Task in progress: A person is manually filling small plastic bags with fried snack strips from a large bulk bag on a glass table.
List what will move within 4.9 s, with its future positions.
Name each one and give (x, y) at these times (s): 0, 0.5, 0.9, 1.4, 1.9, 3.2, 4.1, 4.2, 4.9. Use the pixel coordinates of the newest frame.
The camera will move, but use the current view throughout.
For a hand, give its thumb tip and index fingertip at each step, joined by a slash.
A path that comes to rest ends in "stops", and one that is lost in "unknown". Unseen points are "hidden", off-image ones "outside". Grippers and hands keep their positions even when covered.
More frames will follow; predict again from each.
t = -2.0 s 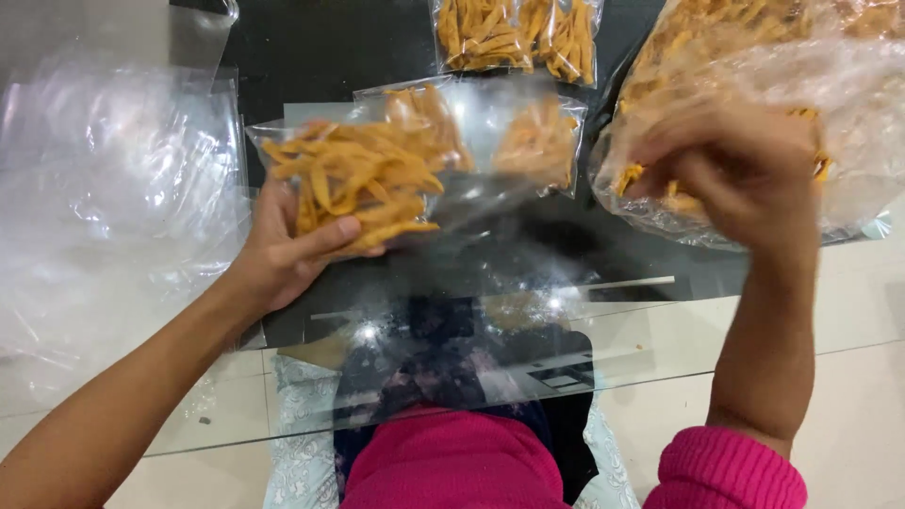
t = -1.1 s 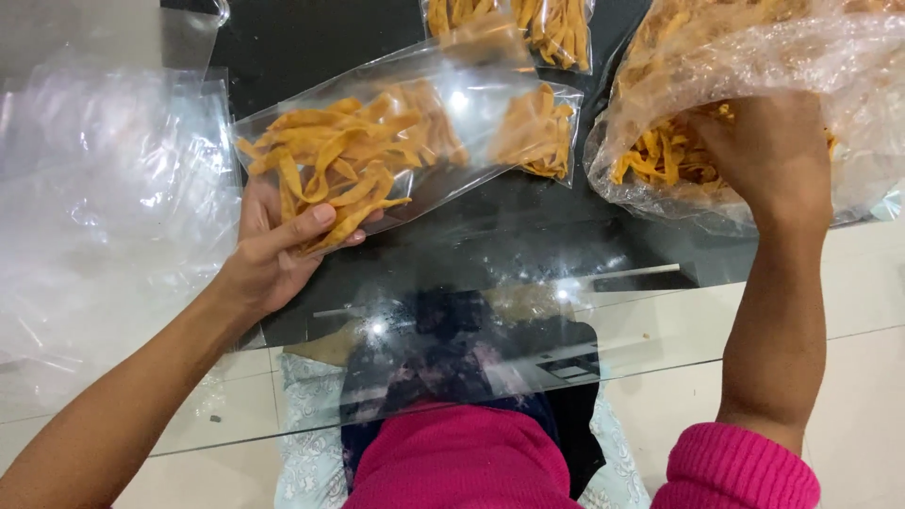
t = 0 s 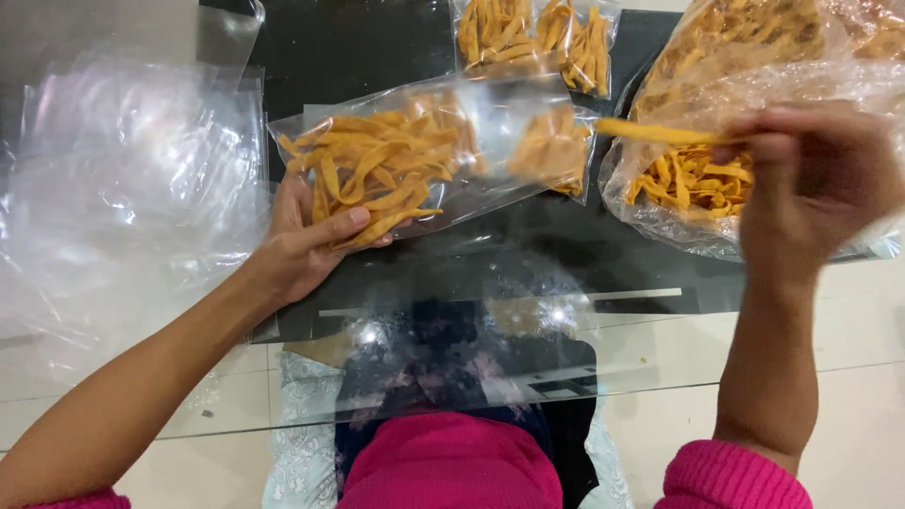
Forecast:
small clear plastic bag of snack strips: (417, 158) (443, 194) (447, 199) (448, 203) (451, 199) (443, 190) stops
fried snack strip: (665, 134) (512, 227) (526, 234) (520, 223) (499, 236) hidden hidden hidden hidden
left hand: (366, 219)/(354, 159) (380, 241)/(368, 141) (384, 242)/(375, 141) (381, 242)/(376, 140) (386, 247)/(377, 145) (382, 233)/(363, 135) (374, 226)/(361, 149) stops
right hand: (764, 139)/(772, 126) (582, 211)/(582, 183) (584, 197)/(577, 186) (575, 203)/(574, 193) (545, 227)/(545, 209) (679, 191)/(685, 184) (721, 144)/(737, 150) (719, 145)/(733, 151) (719, 123)/(731, 136)

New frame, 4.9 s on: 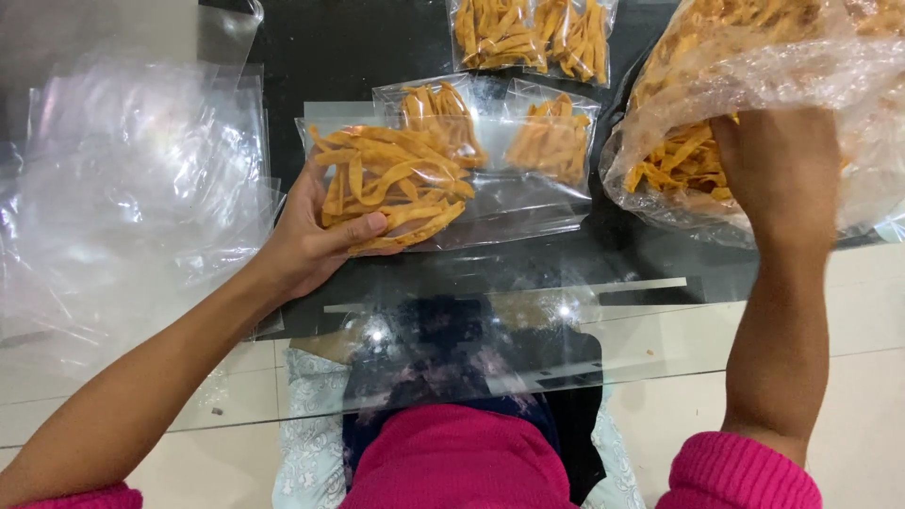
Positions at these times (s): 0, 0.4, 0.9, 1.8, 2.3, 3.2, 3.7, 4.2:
small clear plastic bag of snack strips: (443, 184) (443, 187) (442, 199) (456, 235) (428, 180) (382, 134) (413, 171) (399, 155)
fried snack strip: hidden (704, 165) (531, 165) (437, 206) hidden hidden hidden hidden
left hand: (380, 223)/(362, 146) (379, 229)/(363, 150) (380, 239)/(377, 152) (409, 281)/(430, 214) (392, 236)/(403, 178) (393, 235)/(376, 188) (431, 257)/(402, 195) (383, 209)/(392, 195)
right hand: (722, 111)/(735, 124) (724, 158)/(760, 152) (563, 180)/(587, 170) (511, 240)/(496, 219) (591, 167)/(566, 126) (474, 106)/outside (447, 233)/(444, 167) (437, 237)/(438, 175)

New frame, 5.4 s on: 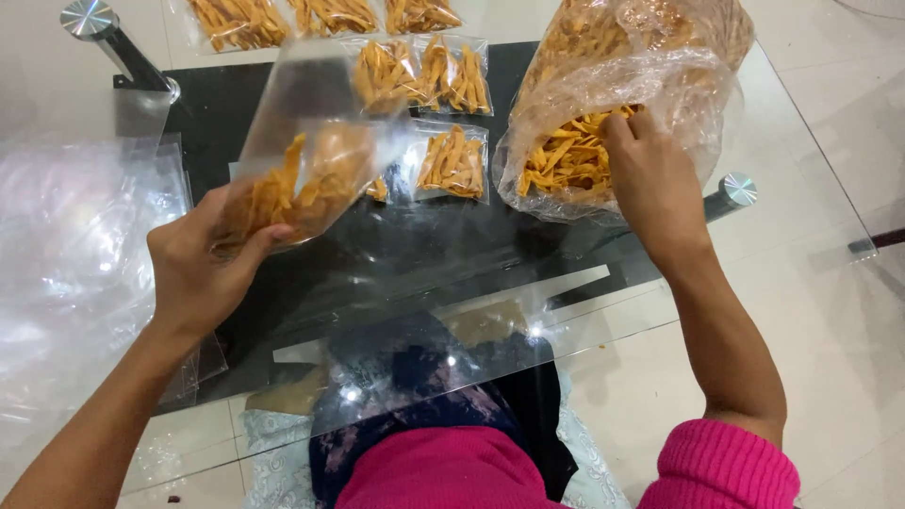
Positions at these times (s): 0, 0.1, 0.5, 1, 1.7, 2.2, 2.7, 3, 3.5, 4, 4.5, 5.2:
small clear plastic bag of snack strips: (304, 156) (297, 164) (332, 213) (351, 219) (355, 211) (365, 226) (290, 165) (293, 167) (296, 182) stops
fried snack strip: hidden hidden (492, 118) (443, 123) (367, 219) hidden hidden hidden hidden hidden hidden hidden
left hand: (285, 230)/(253, 180) (286, 234)/(255, 181) (295, 271)/(300, 216) (302, 300)/(324, 223) (257, 207)/(282, 192) (307, 245)/(289, 188) (243, 196)/(226, 169) (249, 202)/(229, 170) (256, 208)/(231, 175) (256, 207)/(229, 169) (259, 211)/(232, 175) (262, 212)/(235, 173)
right hand: (613, 157)/(610, 134) (598, 156)/(601, 140) (532, 121)/(517, 112) (490, 103)/(471, 105) (419, 212)/(400, 202) (378, 232)/(328, 190) (577, 180)/(552, 172) (548, 142)/(558, 158) (573, 129)/(579, 154) (581, 148)/(583, 169) (596, 129)/(588, 146) (571, 141)/(573, 168)

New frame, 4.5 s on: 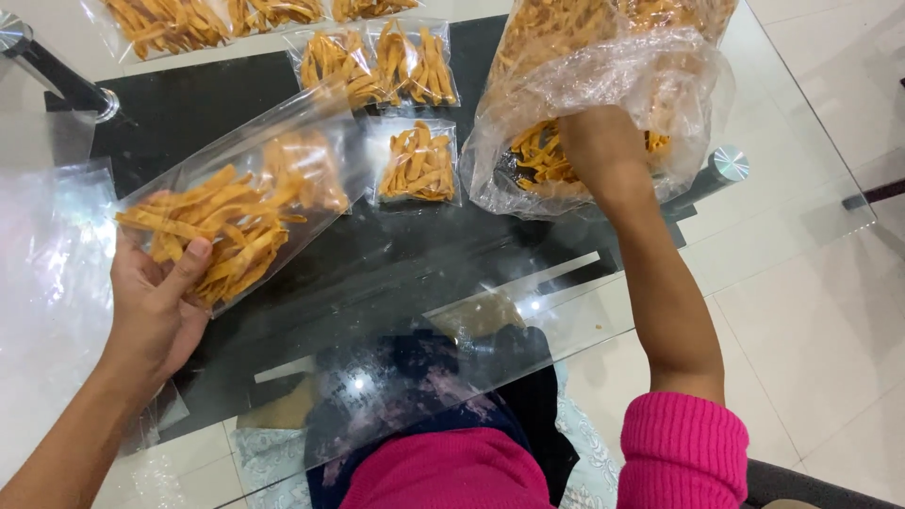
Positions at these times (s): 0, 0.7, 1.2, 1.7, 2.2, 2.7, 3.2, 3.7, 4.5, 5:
small clear plastic bag of snack strips: (243, 205) (246, 206) (252, 218) (293, 236) (304, 248) (303, 246) (322, 261) stops
fried snack strip: hidden hidden hidden (338, 196) (351, 196) (346, 203) (346, 247) (286, 222) (305, 227) hidden
left hand: (202, 243)/(169, 203) (205, 244)/(171, 201) (210, 256)/(172, 201) (245, 276)/(206, 213) (252, 287)/(221, 216) (245, 288)/(214, 215) (263, 304)/(240, 228) (258, 286)/(251, 226) (255, 286)/(246, 223) (255, 289)/(243, 225)
right hand: (576, 114)/(568, 132) (549, 128)/(553, 158) (535, 174)/(538, 162) (372, 186)/(383, 165) (404, 178)/(428, 170) (401, 203)/(411, 185) (389, 251)/(373, 233) (379, 225)/(335, 201) (400, 240)/(362, 255) (380, 241)/(342, 246)

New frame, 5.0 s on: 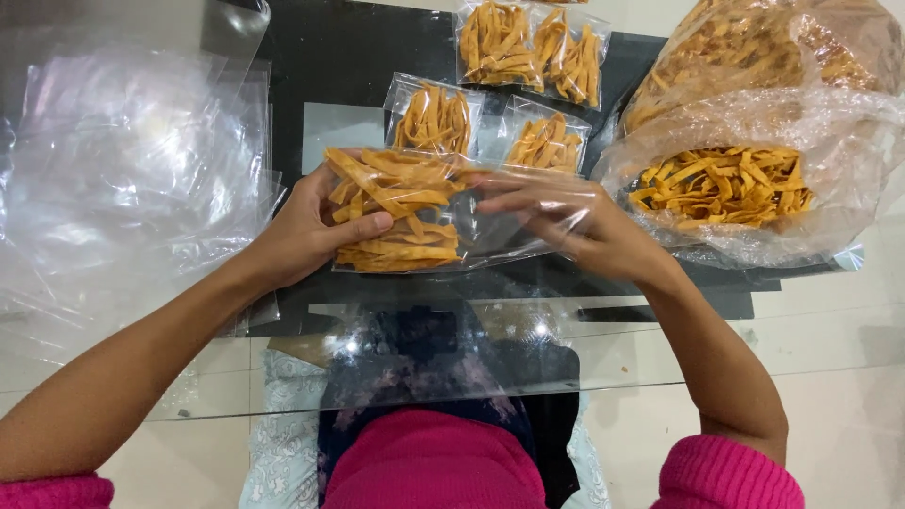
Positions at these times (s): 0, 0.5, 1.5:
small clear plastic bag of snack strips: (445, 212) (440, 211) (410, 172)
left hand: (380, 224)/(380, 161) (376, 223)/(377, 159) (351, 171)/(359, 145)
right hand: (522, 215)/(484, 208) (520, 213)/(481, 200) (679, 168)/(676, 172)

